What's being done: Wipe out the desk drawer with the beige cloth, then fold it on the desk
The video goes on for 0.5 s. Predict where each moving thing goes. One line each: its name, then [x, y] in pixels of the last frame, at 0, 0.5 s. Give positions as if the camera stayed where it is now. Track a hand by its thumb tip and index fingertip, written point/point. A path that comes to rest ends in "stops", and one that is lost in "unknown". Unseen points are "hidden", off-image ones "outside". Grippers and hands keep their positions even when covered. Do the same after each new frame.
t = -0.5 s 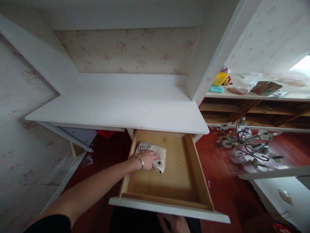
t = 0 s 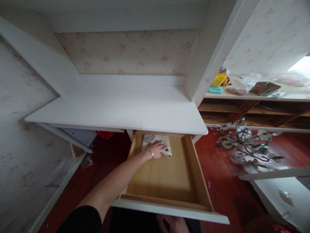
beige patterned cloth: [156, 145] [174, 146]
left hand: [158, 154]/[166, 147] [180, 157]/[184, 148]

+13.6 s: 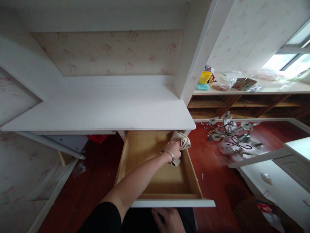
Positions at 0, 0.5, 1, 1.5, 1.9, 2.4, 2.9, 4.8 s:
beige patterned cloth: [178, 146] [173, 186] [132, 177] [132, 143] [123, 168] [157, 194] [178, 174] hidden
left hand: [178, 153]/[182, 147] [167, 194]/[173, 193] [128, 183]/[127, 185] [132, 144]/[133, 148] [118, 176]/[127, 172] [147, 203]/[153, 197] [174, 170]/[179, 166] unknown

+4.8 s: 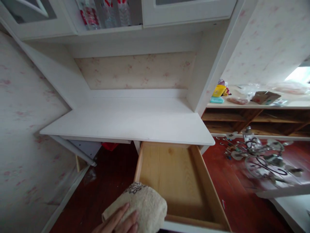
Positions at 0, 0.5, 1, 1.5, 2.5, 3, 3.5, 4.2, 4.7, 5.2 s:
beige patterned cloth: hidden hidden hidden [140, 165] [178, 153] [168, 156] [159, 159] [171, 153] [195, 157] [167, 160]
white-fronted wooden desk drawer: hidden [172, 170] [171, 155] [169, 151] [169, 148] stops

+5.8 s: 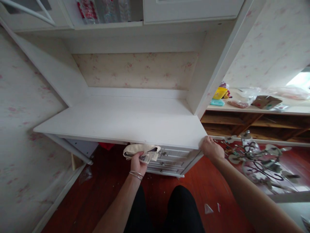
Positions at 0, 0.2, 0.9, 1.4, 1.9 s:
beige patterned cloth: [142, 153] [142, 146] [142, 120] stops
right hand: [207, 143]/[205, 141] [207, 142]/[205, 141] [208, 142]/[206, 139] [203, 135]/[205, 137] [206, 136]/[205, 138]

